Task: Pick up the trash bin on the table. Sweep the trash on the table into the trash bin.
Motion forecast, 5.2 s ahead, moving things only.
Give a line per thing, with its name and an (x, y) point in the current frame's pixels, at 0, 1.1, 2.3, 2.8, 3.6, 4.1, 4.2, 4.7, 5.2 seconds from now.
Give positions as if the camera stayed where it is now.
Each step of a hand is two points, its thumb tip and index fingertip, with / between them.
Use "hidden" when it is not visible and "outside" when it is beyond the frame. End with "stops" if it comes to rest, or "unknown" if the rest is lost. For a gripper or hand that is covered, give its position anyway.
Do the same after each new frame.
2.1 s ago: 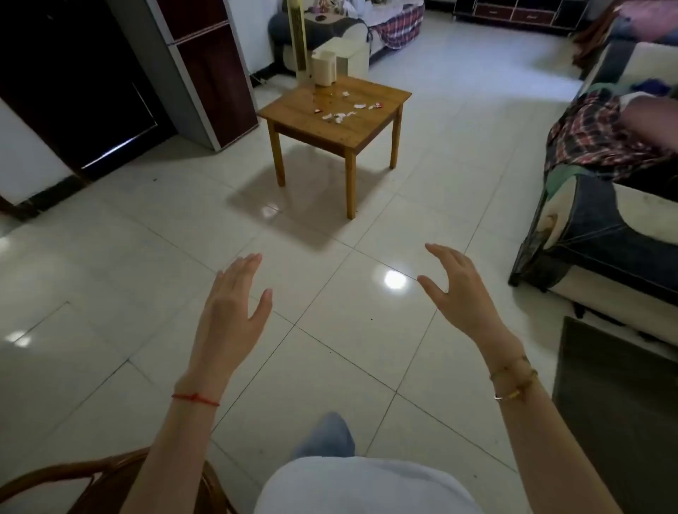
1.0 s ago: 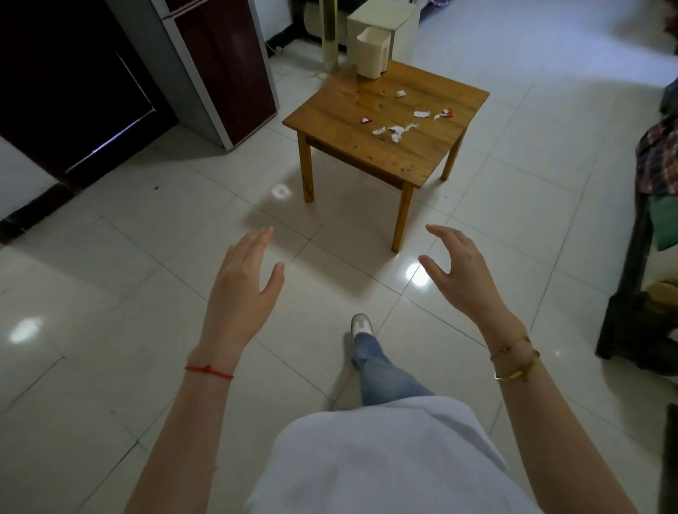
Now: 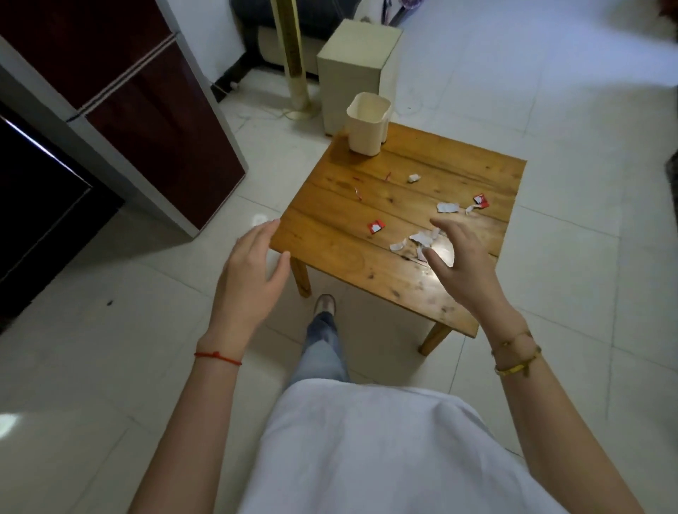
small cream plastic trash bin: (368, 123) (368, 123) (364, 146) (368, 227) (378, 320) (367, 328) (366, 328) (356, 317) (345, 309)
large crumpled white tissue: (422, 243) (422, 243) (422, 243) (422, 243) (419, 246) (404, 256) (399, 271) hidden hidden
small white paper scrap: (398, 246) (398, 246) (398, 246) (398, 246) (398, 246) (389, 253) (377, 258) (372, 258) hidden
left hand: (287, 253)/(277, 220) (342, 91)/(340, 85) (343, 137)/(344, 141) (344, 216)/(346, 217) (351, 314)/(358, 314) (342, 323)/(347, 324) (343, 323)/(346, 323) (334, 315)/(339, 317) (328, 303)/(333, 301)
right hand: (425, 248)/(431, 222) (410, 118)/(421, 111) (406, 172)/(414, 165) (430, 231)/(439, 221) (419, 256)/(428, 241) (399, 270)/(407, 256) (389, 285)/(394, 269) (370, 280)/(371, 266) (356, 304)/(354, 286)

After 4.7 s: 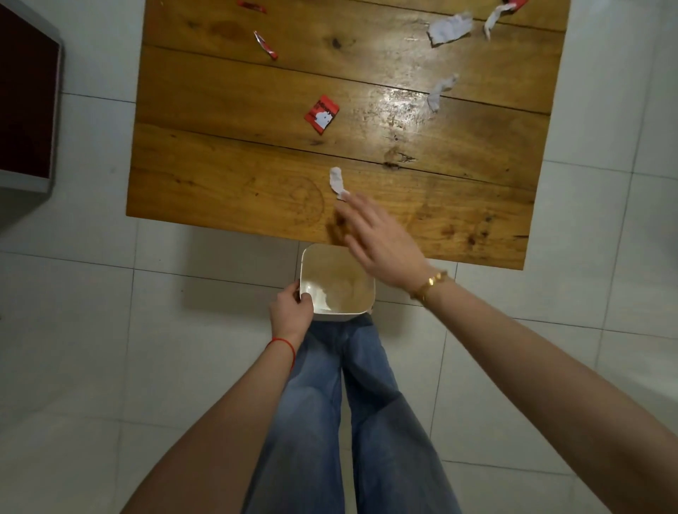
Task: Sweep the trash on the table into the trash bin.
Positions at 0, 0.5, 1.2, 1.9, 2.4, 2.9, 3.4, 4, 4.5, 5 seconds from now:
small cream plastic trash bin: (337, 282) (315, 274) (318, 265) (303, 262) (299, 259) (293, 273) (302, 295) (423, 299) outside outside
red and white candy wrapper: (322, 113) (322, 113) (312, 133) (298, 255) (293, 252) (294, 271) (296, 299) (401, 298) outside outside
red and silver wrapper strip: (265, 45) (265, 45) (265, 45) (265, 45) (257, 81) (268, 177) (281, 285) (394, 273) outside outside
left hand: (303, 296)/(311, 293) (286, 282)/(294, 270) (283, 273)/(291, 263) (268, 270)/(277, 261) (266, 266)/(271, 257) (271, 282)/(277, 273) (261, 319)/(270, 307) (366, 291)/(358, 274) outside/(675, 293) outside
right hand: (346, 236)/(340, 205) (333, 277)/(321, 242) (321, 155)/(315, 127) (281, 136)/(275, 100) (260, 112)/(258, 79) (292, 271)/(286, 252) (354, 279)/(355, 245) (511, 336)/(540, 293) outside outside

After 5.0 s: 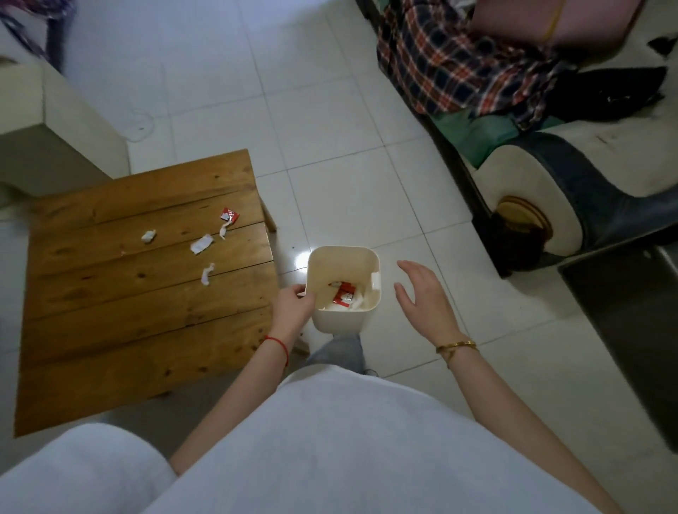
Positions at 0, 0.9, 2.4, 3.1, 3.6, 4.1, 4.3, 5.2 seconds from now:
small cream plastic trash bin: (343, 286) (276, 179) (284, 224) (278, 225) (280, 228) (282, 231) (286, 230) (268, 163)
red and white candy wrapper: (344, 295) (277, 183) (284, 224) (276, 229) hidden hidden hidden hidden
red and silver wrapper strip: (334, 284) (264, 181) (279, 230) (271, 236) (273, 237) (276, 243) hidden hidden
red and silver candy wrapper: (229, 216) (229, 216) (253, 215) (288, 223) hidden hidden hidden hidden
twisted white paper strip: (224, 229) (224, 229) (254, 225) hidden hidden hidden hidden hidden
flat white paper piece: (201, 244) (201, 244) (201, 244) (202, 245) (282, 233) hidden hidden (271, 171)
bent white paper strip: (207, 273) (207, 273) (207, 273) (207, 273) (207, 273) (234, 258) (277, 236) hidden
left hand: (313, 290)/(313, 287) (263, 196)/(257, 200) (294, 233)/(290, 237) (287, 239)/(282, 238) (289, 241)/(285, 241) (292, 245)/(287, 246) (295, 241)/(290, 243) (272, 178)/(266, 184)
right hand: (398, 285)/(400, 263) (280, 118)/(271, 111) (270, 205)/(260, 216) (226, 230)/(207, 239) (244, 233)/(228, 246) (256, 235)/(241, 249) (290, 219)/(282, 232) (269, 130)/(255, 131)

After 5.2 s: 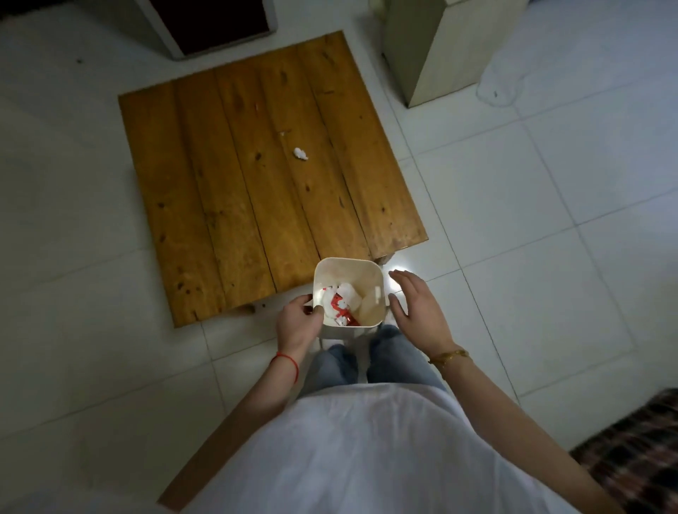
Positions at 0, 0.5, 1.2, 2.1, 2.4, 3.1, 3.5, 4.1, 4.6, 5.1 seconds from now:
small cream plastic trash bin: (349, 295) (469, 243) (561, 139) (441, 27) (417, 43) (398, 93) (392, 113) (392, 115) (389, 112) (392, 102)
flat white paper piece: (349, 296) (475, 244) (573, 140) hidden hidden (397, 87) (388, 111) hidden hidden hidden
thin red wrapper strip: (283, 138) (283, 138) (283, 138) (283, 138) (283, 138) (283, 138) (276, 144) (336, 140) (382, 137) (384, 124)
left hand: (320, 306)/(319, 296) (437, 245)/(433, 239) (535, 136)/(520, 140) (438, 51)/(443, 54) (426, 58)/(416, 72) (411, 107)/(405, 113) (400, 127)/(397, 132) (394, 126)/(393, 133) (392, 127)/(392, 134) (395, 111)/(393, 118)
right hand: (390, 294)/(393, 273) (535, 245)/(534, 225) (635, 123)/(627, 109) outside outside (315, 88)/(295, 94) (299, 129)/(279, 136) (384, 100)/(377, 116) (319, 136)/(303, 149) (390, 86)/(380, 103)

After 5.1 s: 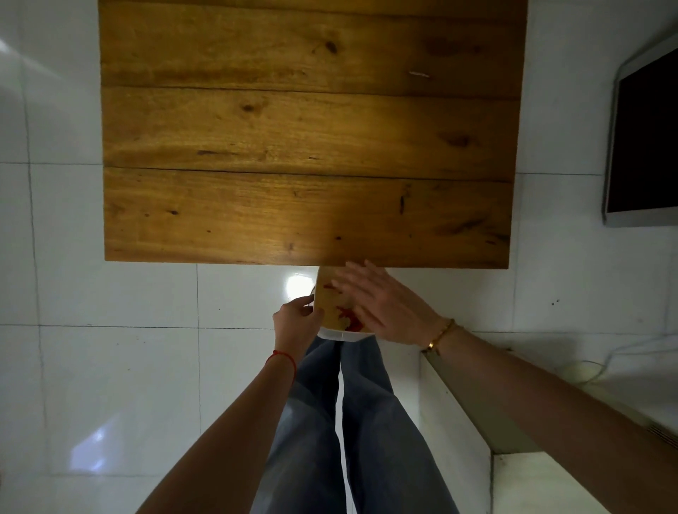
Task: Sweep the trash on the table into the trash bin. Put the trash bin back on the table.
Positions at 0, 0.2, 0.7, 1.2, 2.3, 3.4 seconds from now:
small cream plastic trash bin: (343, 305) (360, 302) (370, 296) (355, 306) (370, 281) outside
flat white paper piece: hidden hidden hidden hidden (376, 279) outside
thin red wrapper strip: (331, 286) (344, 283) (350, 275) (343, 289) hidden hidden
short red wrapper strip: (420, 74) (420, 74) (414, 76) (346, 271) hidden hidden
left hand: (321, 301)/(321, 299) (328, 300)/(329, 295) (337, 296)/(341, 291) (329, 311)/(331, 302) (308, 306)/(321, 283) outside
right hand: (354, 307)/(337, 281) (386, 199)/(383, 164) (410, 108)/(420, 77) (365, 301)/(358, 274) (433, 282)/(428, 269) (393, 5)/outside

